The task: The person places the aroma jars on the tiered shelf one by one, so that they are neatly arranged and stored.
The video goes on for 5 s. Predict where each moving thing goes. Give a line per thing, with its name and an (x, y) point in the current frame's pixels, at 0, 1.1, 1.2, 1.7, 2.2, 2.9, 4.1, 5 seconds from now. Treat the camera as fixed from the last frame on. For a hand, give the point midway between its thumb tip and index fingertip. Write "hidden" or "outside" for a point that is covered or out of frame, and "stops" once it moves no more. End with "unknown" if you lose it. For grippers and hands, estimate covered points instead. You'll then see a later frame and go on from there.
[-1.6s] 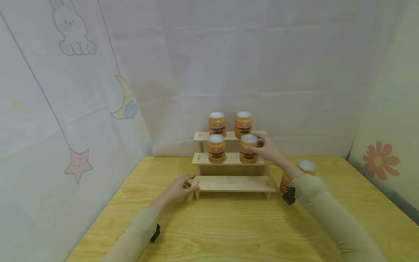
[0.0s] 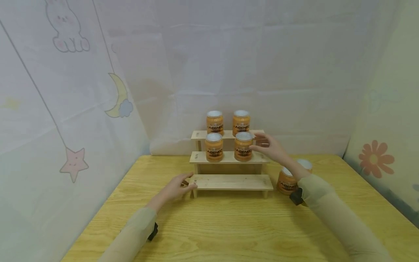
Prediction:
orange aroma jar with white lid: (309, 188) (309, 188) (309, 188) (309, 188) (307, 190) (309, 194) (306, 192) (297, 179)
right hand: (247, 141) (283, 158) (286, 161) (296, 172) (301, 177) (302, 182) (303, 187) (293, 174)

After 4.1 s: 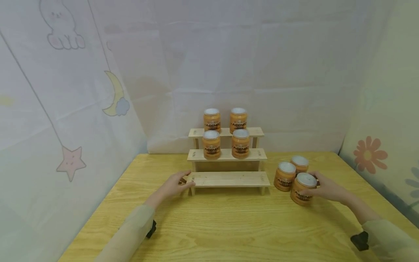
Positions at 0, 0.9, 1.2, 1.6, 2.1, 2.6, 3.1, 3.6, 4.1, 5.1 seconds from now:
orange aroma jar with white lid: (303, 188) (295, 177) (283, 173) (263, 168) (236, 165) (217, 164) (207, 171) stops
right hand: (299, 183) (289, 170) (276, 166) (256, 162) (230, 157) (210, 158) (200, 164) (198, 164) (198, 165) (210, 164)

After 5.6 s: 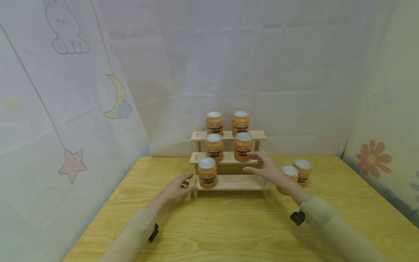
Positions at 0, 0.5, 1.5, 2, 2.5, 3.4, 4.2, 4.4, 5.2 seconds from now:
orange aroma jar with white lid: (287, 179) (287, 179) (287, 182) (289, 184) (290, 186) (288, 178) (252, 171) (245, 171) (230, 174)
right hand: (240, 161) (267, 160) (282, 172) (284, 174) (284, 178) (283, 171) (246, 163) (238, 164) (223, 166)

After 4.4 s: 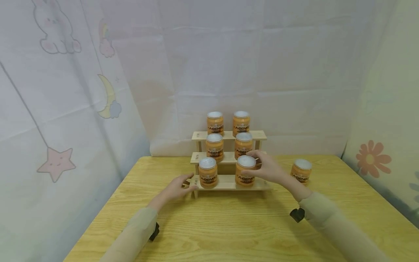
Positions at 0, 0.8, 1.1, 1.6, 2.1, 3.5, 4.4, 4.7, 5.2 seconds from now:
orange aroma jar with white lid: (245, 171) (230, 173) stops
right hand: (238, 164) (223, 166) (222, 165) (223, 164) (229, 165) (289, 159) (294, 167) (294, 169) (293, 171)

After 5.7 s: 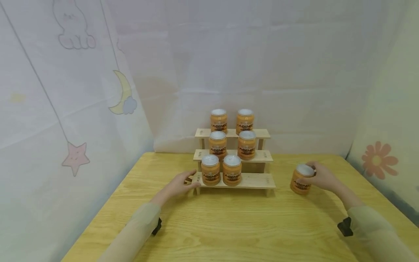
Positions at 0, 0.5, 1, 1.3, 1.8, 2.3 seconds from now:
orange aroma jar with white lid: (302, 179) (295, 168) (274, 165) (264, 168) (257, 171) (256, 170)
right hand: (296, 172) (289, 161) (268, 157) (257, 159) (250, 164) (248, 163)

